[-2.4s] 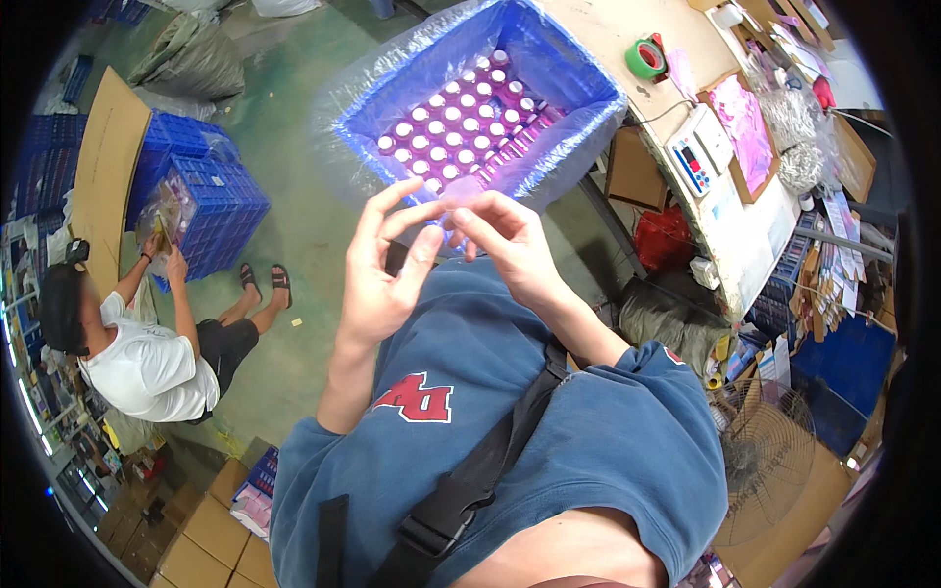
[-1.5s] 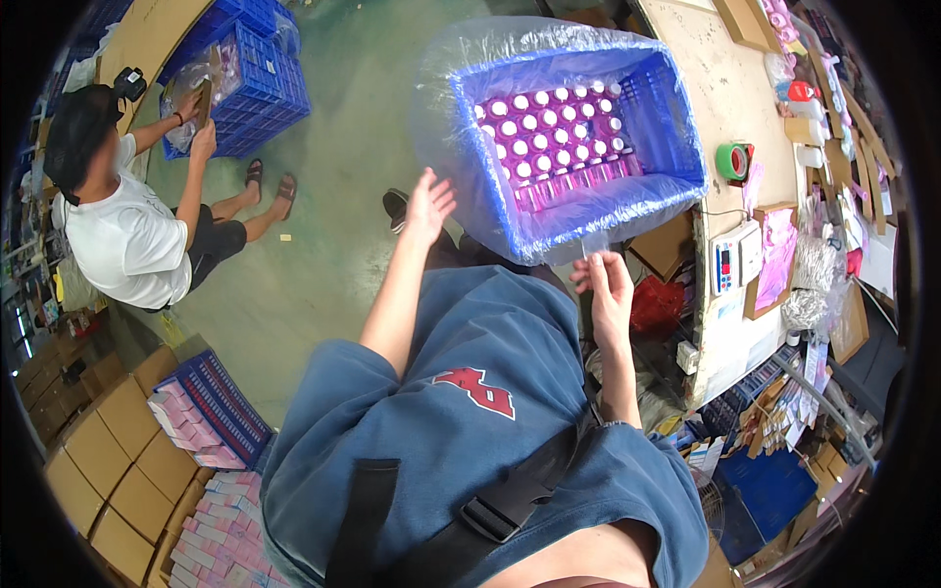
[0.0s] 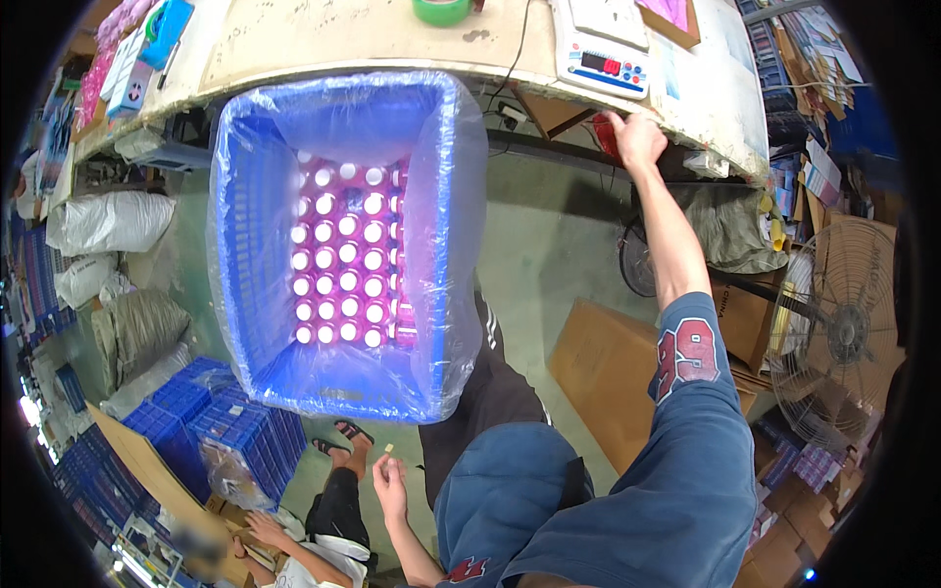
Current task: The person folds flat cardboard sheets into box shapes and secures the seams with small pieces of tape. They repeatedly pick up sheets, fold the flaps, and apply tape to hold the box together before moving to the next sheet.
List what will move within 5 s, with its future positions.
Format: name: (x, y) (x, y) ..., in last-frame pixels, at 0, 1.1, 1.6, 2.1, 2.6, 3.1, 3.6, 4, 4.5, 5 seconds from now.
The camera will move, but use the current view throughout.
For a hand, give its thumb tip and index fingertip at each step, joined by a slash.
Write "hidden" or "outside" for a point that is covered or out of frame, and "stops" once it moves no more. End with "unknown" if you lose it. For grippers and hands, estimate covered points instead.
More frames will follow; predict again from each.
plastic-lined blue crate of pink bottles: (346, 247) (349, 260) (356, 236) (360, 239) (360, 248) (364, 238) (357, 246) (340, 274) stops
left hand: (391, 461)/(388, 457) (365, 392)/(374, 372) (344, 351)/(361, 324) (354, 347)/(368, 324) (343, 355)/(353, 334) (327, 338)/(341, 309) (301, 336)/(318, 316) (322, 401)/(335, 390) (392, 427)/(398, 424) (343, 430)/(345, 424)
right hand: (608, 113)/(627, 130) (333, 385)/(334, 360) (319, 372)/(321, 360) (321, 375)/(321, 365) (329, 375)/(327, 366) (330, 375)/(326, 362) (328, 378)/(328, 369) (330, 385)/(330, 381) (379, 437)/(357, 394) (413, 423)/(386, 389)

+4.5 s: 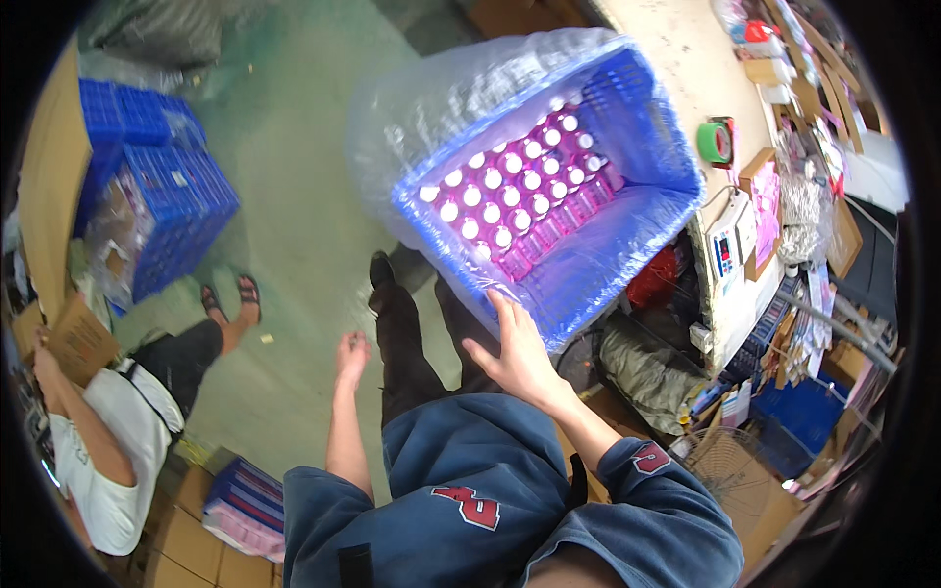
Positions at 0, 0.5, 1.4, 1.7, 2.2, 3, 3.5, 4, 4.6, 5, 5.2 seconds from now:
left hand: (361, 332)/(358, 332) (365, 302)/(356, 297) outside outside outside outside outside (445, 587)/outside (416, 424)/(418, 424) (340, 391)/(337, 385) (265, 377)/(257, 370)
right hand: (471, 342)/(495, 290) (532, 350)/(540, 307) outside outside outside outside outside (498, 567)/outside (463, 459)/(422, 438) (401, 388)/(374, 339) (284, 403)/(260, 361)

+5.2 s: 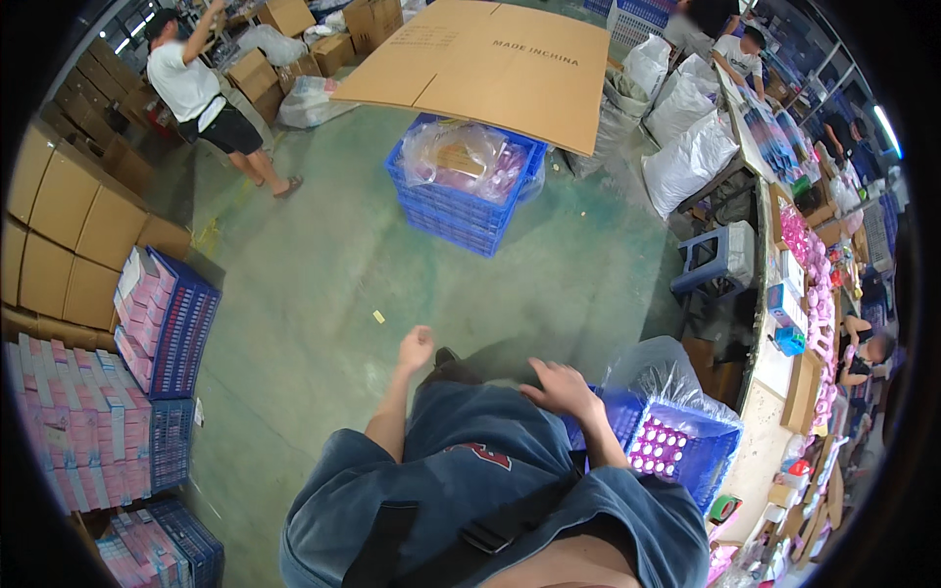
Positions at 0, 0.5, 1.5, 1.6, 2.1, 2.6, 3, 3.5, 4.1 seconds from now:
clear smiley plastic bag of label sheets: (456, 156) (456, 156) (432, 183) (433, 175) (442, 168) (457, 173) (461, 179) (465, 176) (440, 159)
left hand: (427, 345)/(426, 335) (358, 405)/(361, 408) (400, 353)/(401, 362) (396, 342)/(394, 350) (397, 336)/(396, 337) (401, 379)/(404, 387) (396, 378)/(397, 382) (388, 353)/(390, 360) (380, 307)/(378, 316)
right hand: (523, 391)/(533, 361) (462, 211)/(461, 210) (466, 192)/(477, 190) (473, 189)/(483, 186) (483, 163)/(492, 155) (492, 159)/(497, 151) (510, 175)/(510, 164) (511, 172)/(517, 168) (481, 157)/(481, 164)

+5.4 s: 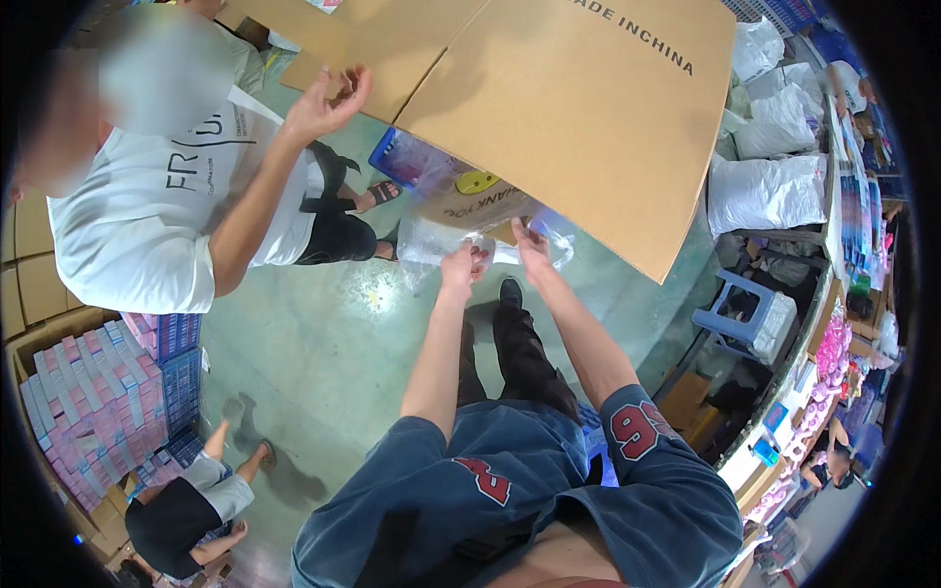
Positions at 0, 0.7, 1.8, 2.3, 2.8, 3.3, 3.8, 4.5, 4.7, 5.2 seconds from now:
brown printed label sheet with yellow backing: hidden hidden hidden (451, 204) (481, 237) (344, 234) (347, 166) (350, 319) (415, 304) (588, 316)
clear smiley plastic bag of label sheets: (478, 210) (457, 216) (461, 205) (447, 221) (498, 187) stops
left hand: (466, 239)/(476, 247) (463, 209)/(462, 209) (463, 224)/(469, 216) (461, 249)/(461, 251) (475, 274)/(470, 276) (285, 357)/(290, 332) (349, 319)/(383, 287) (335, 410)/(336, 378) (331, 436)/(335, 396) (278, 325)/(284, 317)
right hand: (509, 223)/(517, 231) (521, 207)/(506, 213) (479, 214)/(482, 202) (500, 187)/(503, 185) (501, 210)/(491, 190) (508, 230)/(515, 214) (547, 300)/(553, 292) (428, 447)/(420, 415) (496, 415)/(486, 411) (567, 374)/(577, 368)

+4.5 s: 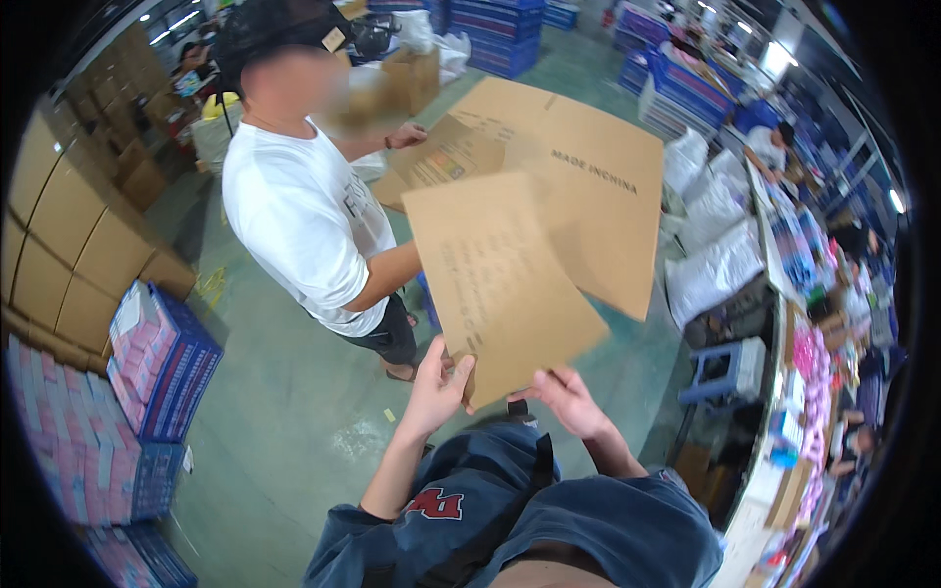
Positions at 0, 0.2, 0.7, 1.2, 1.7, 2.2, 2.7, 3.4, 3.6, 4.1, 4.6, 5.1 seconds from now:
brown printed label sheet with yellow backing: (497, 282) (507, 311) (600, 352) (450, 297) (309, 242) (345, 132) (391, 73) (461, 78) (476, 85) (495, 105) (483, 84) (470, 101)
left hand: (472, 360)/(470, 340) (447, 411)/(445, 385) (324, 396)/(328, 392) (259, 406)/(257, 405) (286, 214)/(294, 208) (348, 117)/(349, 120) (396, 64)/(400, 64) (457, 79)/(484, 69) (468, 87)/(496, 81) (465, 106)/(473, 112) (462, 81)/(465, 82) (440, 97)/(445, 99)
right hand: (541, 382)/(528, 368) (570, 379)/(561, 382) (596, 398)/(601, 395) (428, 418)/(435, 421) (307, 254)/(311, 257) (367, 133)/(374, 137) (407, 69)/(415, 69) (461, 90)/(468, 90) (475, 103)/(478, 103) (466, 112)/(469, 112) (460, 87)/(462, 86) (442, 110)/(440, 110)

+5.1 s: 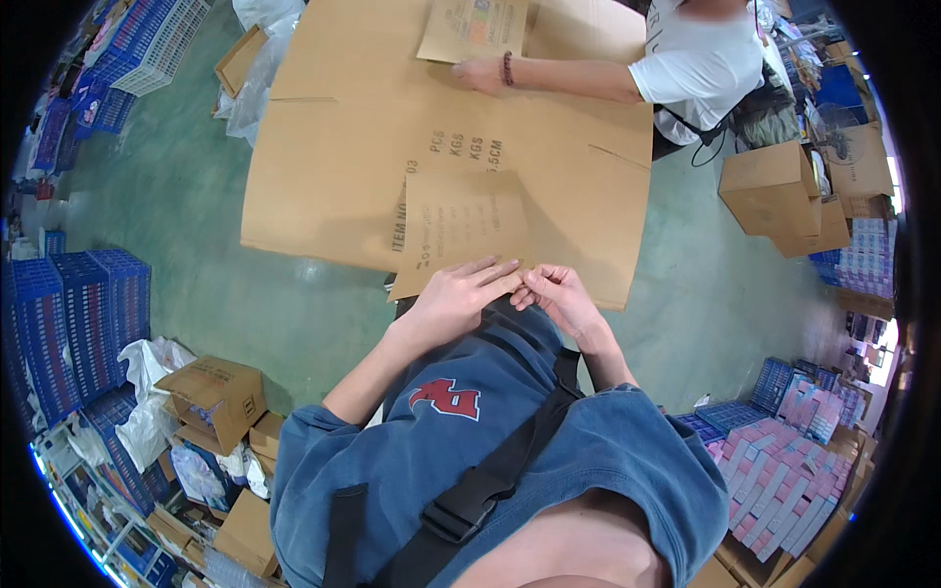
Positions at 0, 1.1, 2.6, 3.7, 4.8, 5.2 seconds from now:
brown printed label sheet with yellow backing: (462, 231) (483, 231) (494, 241) (543, 237) (437, 350) (403, 541)
left hand: (474, 299)/(521, 274) (529, 310)/(552, 290) (507, 289)/(547, 262) (528, 285)/(577, 258) (443, 413)/(442, 406) (426, 570)/(426, 564)
right hand: (529, 274)/(516, 281) (555, 291)/(548, 299) (567, 268)/(551, 269) (581, 262)/(569, 263) (469, 357)/(470, 363) (390, 503)/(399, 505)

